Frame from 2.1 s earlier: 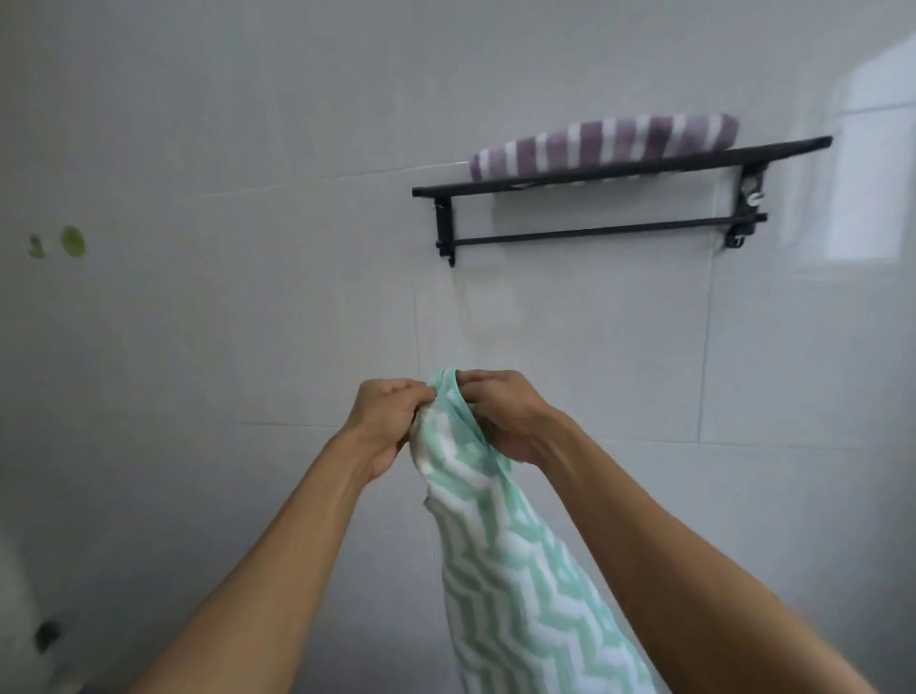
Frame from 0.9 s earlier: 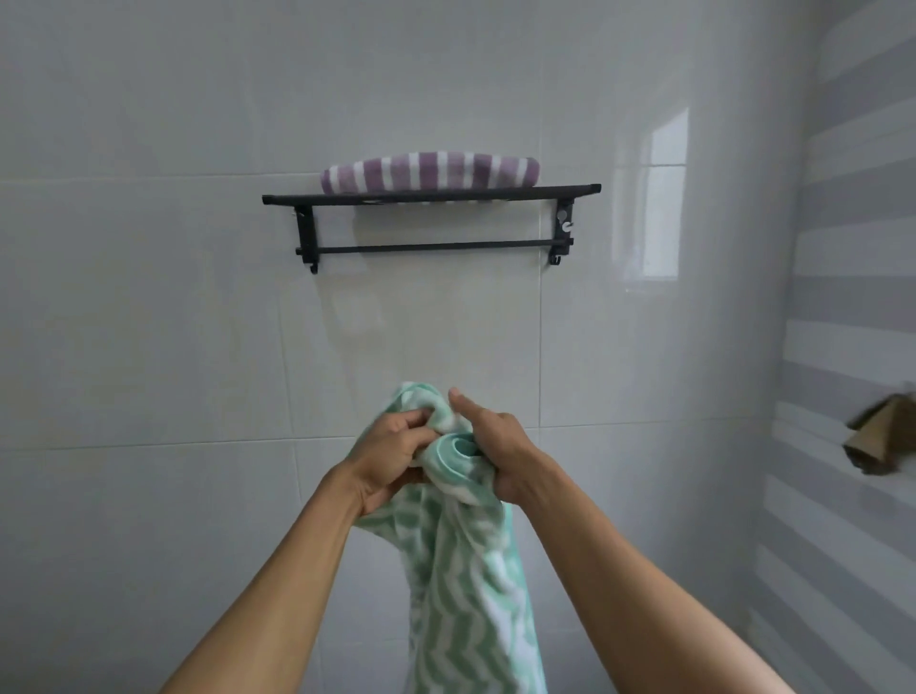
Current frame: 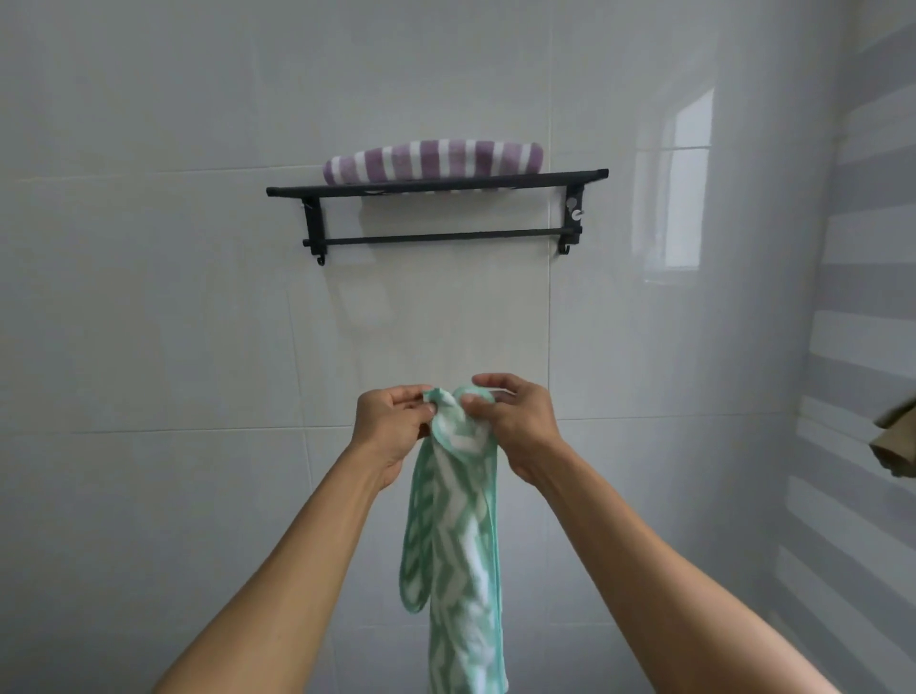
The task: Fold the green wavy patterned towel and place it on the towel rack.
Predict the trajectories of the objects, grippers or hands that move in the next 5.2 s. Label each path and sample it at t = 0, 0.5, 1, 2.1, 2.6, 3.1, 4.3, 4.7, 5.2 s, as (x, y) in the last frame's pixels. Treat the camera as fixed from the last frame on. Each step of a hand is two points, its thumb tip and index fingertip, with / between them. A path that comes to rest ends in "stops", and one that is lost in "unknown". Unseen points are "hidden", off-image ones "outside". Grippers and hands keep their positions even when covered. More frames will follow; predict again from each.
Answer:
green and white wavy patterned towel: (458, 551) (443, 562) (454, 556) (437, 580) (425, 574) (450, 573) (396, 534) (407, 518) (426, 521)
left hand: (433, 412)/(433, 396) (420, 404)/(417, 380) (449, 410)/(423, 401) (412, 406)/(407, 408) (413, 402)/(416, 408) (414, 432)/(427, 408) (247, 384)/(256, 384) (250, 360)/(266, 358) (279, 369)/(293, 378)
right hand: (462, 402)/(470, 390) (433, 430)/(425, 444) (460, 393)/(455, 404) (437, 440)/(421, 421) (428, 404)/(428, 415) (421, 412)/(429, 414) (525, 366)/(514, 364) (529, 338)/(546, 346) (546, 345)/(544, 350)

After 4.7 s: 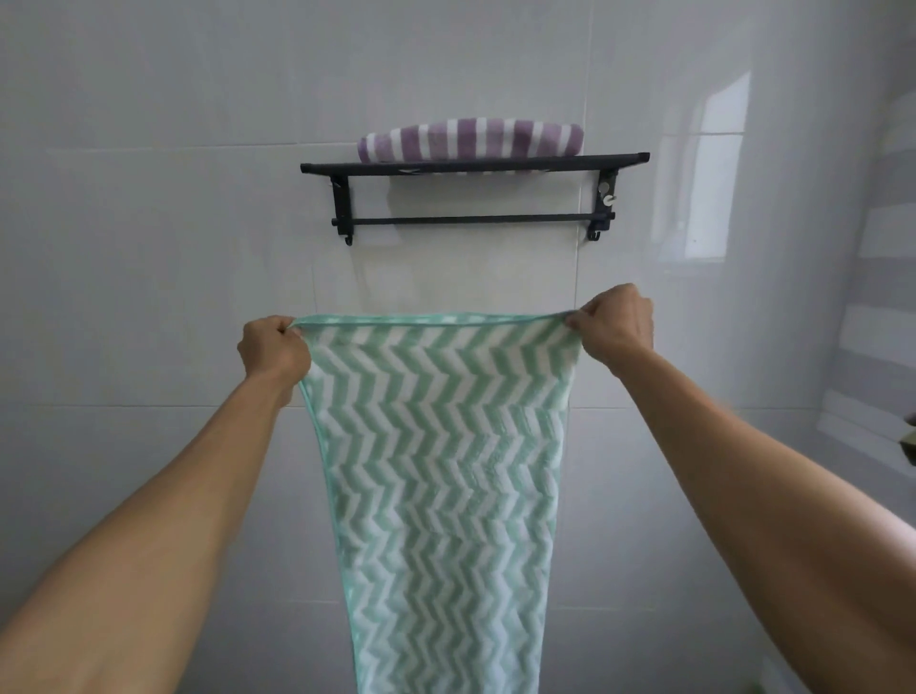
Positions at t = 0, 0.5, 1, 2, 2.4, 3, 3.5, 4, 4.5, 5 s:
green and white wavy patterned towel: (444, 494) (461, 498) (470, 560) (475, 537) (490, 573) (487, 558) (362, 554) (353, 542) (469, 539) (471, 563)
left hand: (290, 334)/(304, 332) (316, 344)/(330, 353) (355, 444)/(353, 461) (385, 432)/(384, 438) (365, 442)/(367, 449) (359, 413)/(368, 415) (391, 410)/(392, 423) (356, 352)/(372, 367) (336, 417)/(341, 422) (359, 429)/(362, 433)
right hand: (570, 320)/(586, 329) (585, 329)/(584, 333) (574, 440)/(582, 462) (577, 422)/(558, 426) (573, 438)/(564, 449) (586, 420)/(570, 431) (511, 506)/(514, 514) (457, 485)/(452, 500) (554, 404)/(534, 422) (569, 424)/(561, 438)

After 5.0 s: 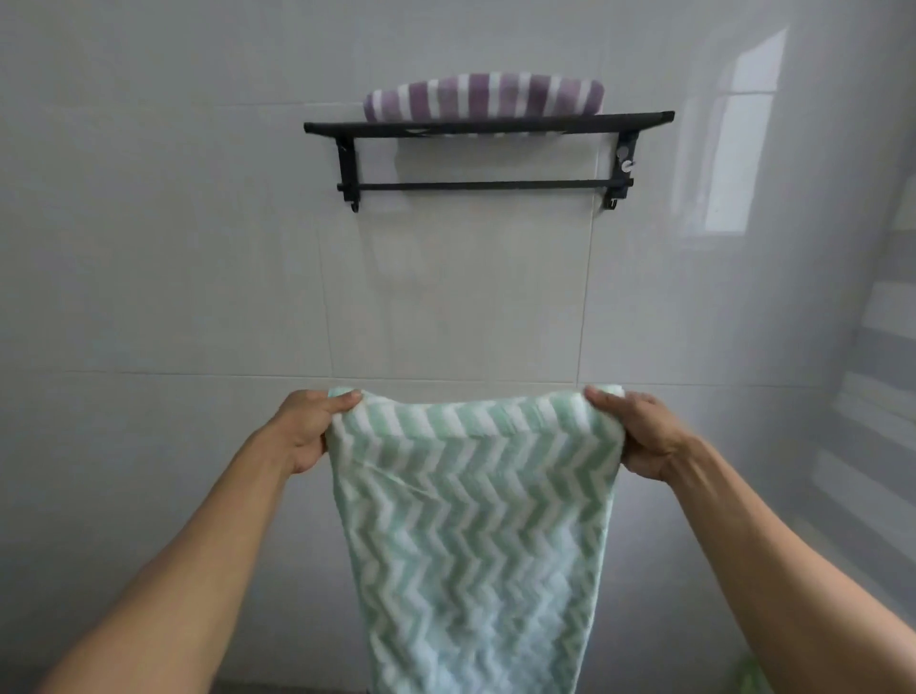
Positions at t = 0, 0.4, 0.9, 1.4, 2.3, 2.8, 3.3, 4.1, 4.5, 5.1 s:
green and white wavy patterned towel: (475, 532) (475, 545) (476, 541) (474, 540) (465, 556) (471, 539) (473, 549) (460, 507) (465, 495) (459, 451)
left hand: (364, 399)/(368, 402) (358, 375)/(326, 365) (361, 355)/(342, 348) (366, 407)/(362, 375) (334, 398)/(342, 402) (374, 431)/(361, 448) (366, 407)/(372, 420) (363, 414)/(338, 375) (359, 419)/(352, 378) (352, 345)/(337, 344)
right hand: (578, 397)/(569, 411) (574, 380)/(577, 396) (587, 359)/(601, 375) (593, 399)/(597, 382) (594, 398)/(599, 395) (582, 463)/(586, 479) (587, 412)/(568, 433) (562, 402)/(568, 409) (575, 412)/(572, 378) (585, 357)/(584, 367)

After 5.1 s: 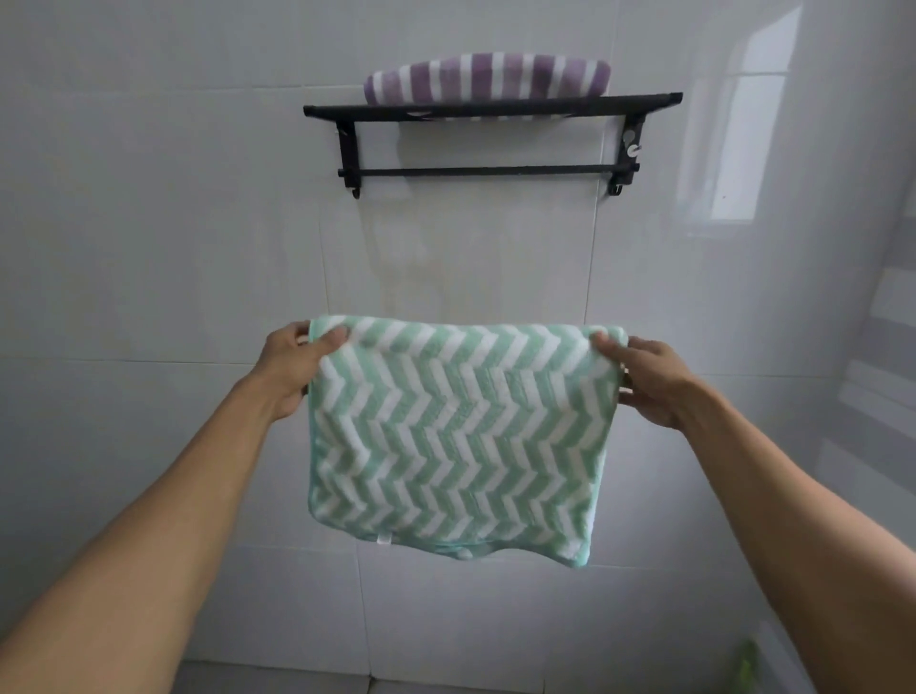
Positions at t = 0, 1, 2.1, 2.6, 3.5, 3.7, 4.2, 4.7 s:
green and white wavy patterned towel: (461, 436) (463, 522) (460, 383) (469, 428) (450, 276) (434, 200) (437, 60) outside
left hand: (353, 331)/(338, 330) (367, 494)/(371, 480) (310, 339)/(312, 352) (323, 371)/(359, 410) (314, 241)/(287, 227) (280, 166)/(251, 142) (279, 28)/(256, 24) outside
right hand: (588, 343)/(587, 353) (557, 481)/(539, 486) (608, 361)/(592, 362) (605, 398)/(598, 417) (604, 238)/(615, 228) (619, 163)/(597, 160) (604, 45)/outside outside

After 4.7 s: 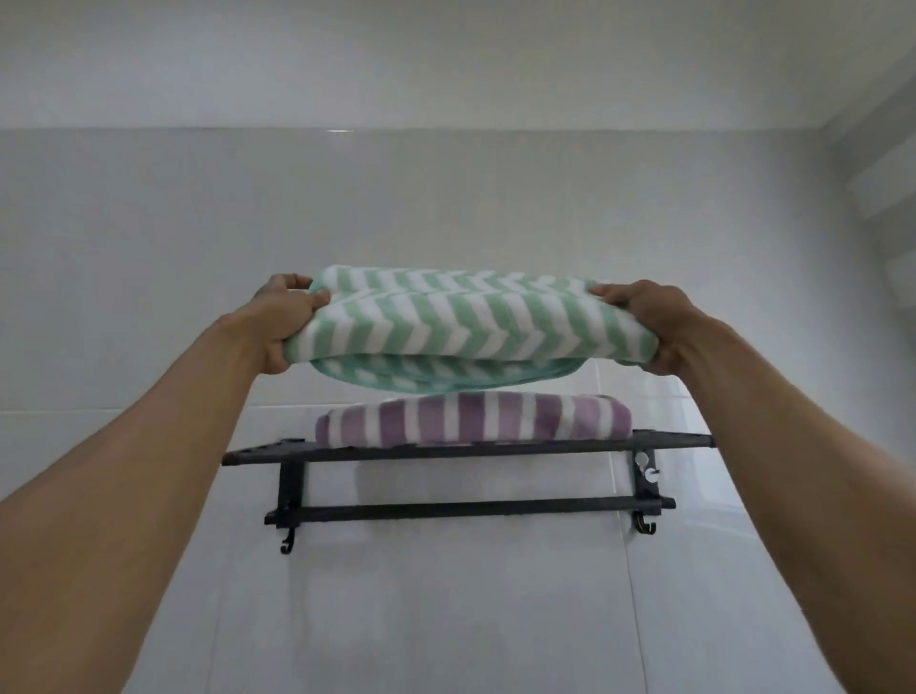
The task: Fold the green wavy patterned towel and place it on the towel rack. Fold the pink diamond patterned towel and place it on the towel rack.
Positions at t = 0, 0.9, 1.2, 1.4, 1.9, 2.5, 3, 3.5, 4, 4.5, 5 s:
green and white wavy patterned towel: (465, 323) (474, 371) (482, 372) (485, 372) stops
left hand: (327, 289)/(317, 283) (343, 314)/(334, 344) (450, 369)/(439, 334) (441, 375)/(429, 334) (428, 373)/(407, 333) (293, 516)/(280, 452) outside unknown
right hand: (604, 305)/(589, 296) (595, 331)/(602, 348) (529, 369)/(535, 349) (550, 374)/(566, 352) (557, 379)/(572, 346) (474, 509)/(496, 472) outside unknown

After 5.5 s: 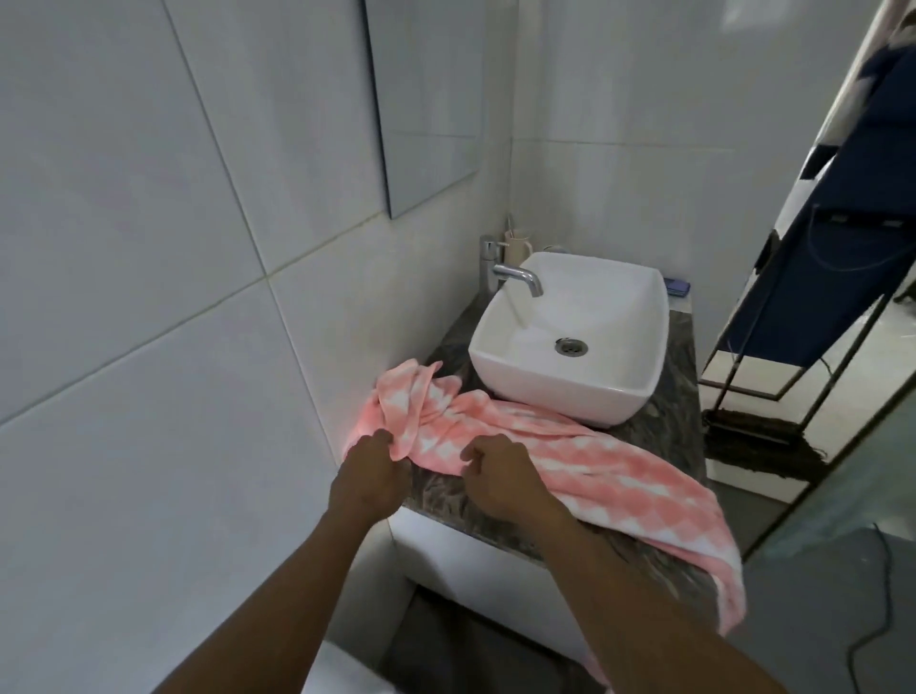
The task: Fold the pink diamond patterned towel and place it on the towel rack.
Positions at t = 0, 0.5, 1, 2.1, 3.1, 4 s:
pink diamond patterned towel: (558, 458) (558, 453) (511, 455) hidden hidden hidden
left hand: (408, 454)/(398, 449) (407, 419)/(408, 417) (464, 336)/(483, 352) unknown
right hand: (467, 472)/(462, 461) (413, 421)/(411, 418) (488, 344)/(472, 355) unknown

